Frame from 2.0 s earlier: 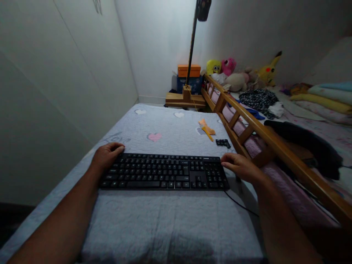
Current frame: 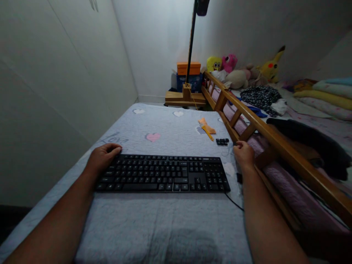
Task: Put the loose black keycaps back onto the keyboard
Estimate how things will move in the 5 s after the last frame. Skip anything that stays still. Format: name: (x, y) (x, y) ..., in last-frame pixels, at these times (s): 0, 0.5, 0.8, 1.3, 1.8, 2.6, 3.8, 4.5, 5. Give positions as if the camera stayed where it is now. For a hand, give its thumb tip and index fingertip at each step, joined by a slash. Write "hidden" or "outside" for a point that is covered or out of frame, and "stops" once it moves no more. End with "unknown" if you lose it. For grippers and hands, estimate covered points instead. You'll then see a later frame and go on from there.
black keycap: (235, 144) (228, 153) (226, 158) (228, 162) (226, 161) (225, 161) (223, 164) (222, 169) (222, 170)
right hand: (235, 147)/(234, 143) (228, 155)/(228, 153) (225, 159)/(225, 154) (226, 161)/(226, 156) (225, 162)/(225, 156) (224, 163)/(224, 154) (222, 169)/(219, 159) (222, 173)/(217, 165) (222, 174)/(218, 165)

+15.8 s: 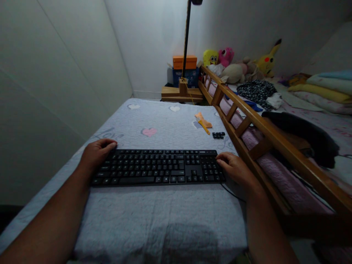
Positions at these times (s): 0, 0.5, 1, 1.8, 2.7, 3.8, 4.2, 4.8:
right hand: (218, 160)/(215, 162) (217, 163)/(214, 161) (218, 163)/(215, 162) (217, 163)/(215, 162) (217, 163)/(215, 162) (217, 161)/(215, 162) (216, 161)/(219, 161) (215, 162)/(222, 165)

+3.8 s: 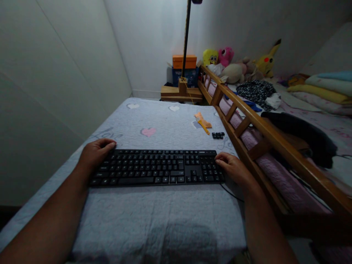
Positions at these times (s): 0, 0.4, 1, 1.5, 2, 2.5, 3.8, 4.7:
black keycap: (221, 137) (221, 137) (221, 137) (221, 137) (221, 137) (221, 137) (221, 137) (222, 146)
right hand: (216, 161)/(215, 163) (216, 161)/(218, 161) (215, 162)/(222, 165) (215, 162)/(221, 165) (217, 158)/(221, 164) (216, 161)/(220, 162) (223, 137)/(223, 136) (222, 146)/(221, 146)

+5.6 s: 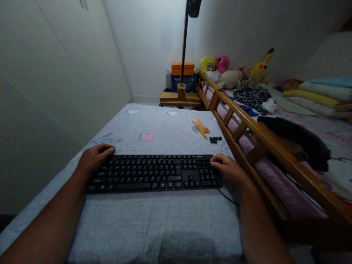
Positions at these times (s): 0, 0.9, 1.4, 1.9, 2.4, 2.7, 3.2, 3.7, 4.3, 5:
right hand: (211, 163)/(210, 165) (210, 164)/(209, 165) (209, 164)/(208, 166) (209, 164)/(208, 167) (209, 164)/(208, 167) (208, 164)/(210, 165) (209, 164)/(211, 163) (214, 157)/(214, 158) (217, 140)/(217, 141) (218, 142)/(217, 141)

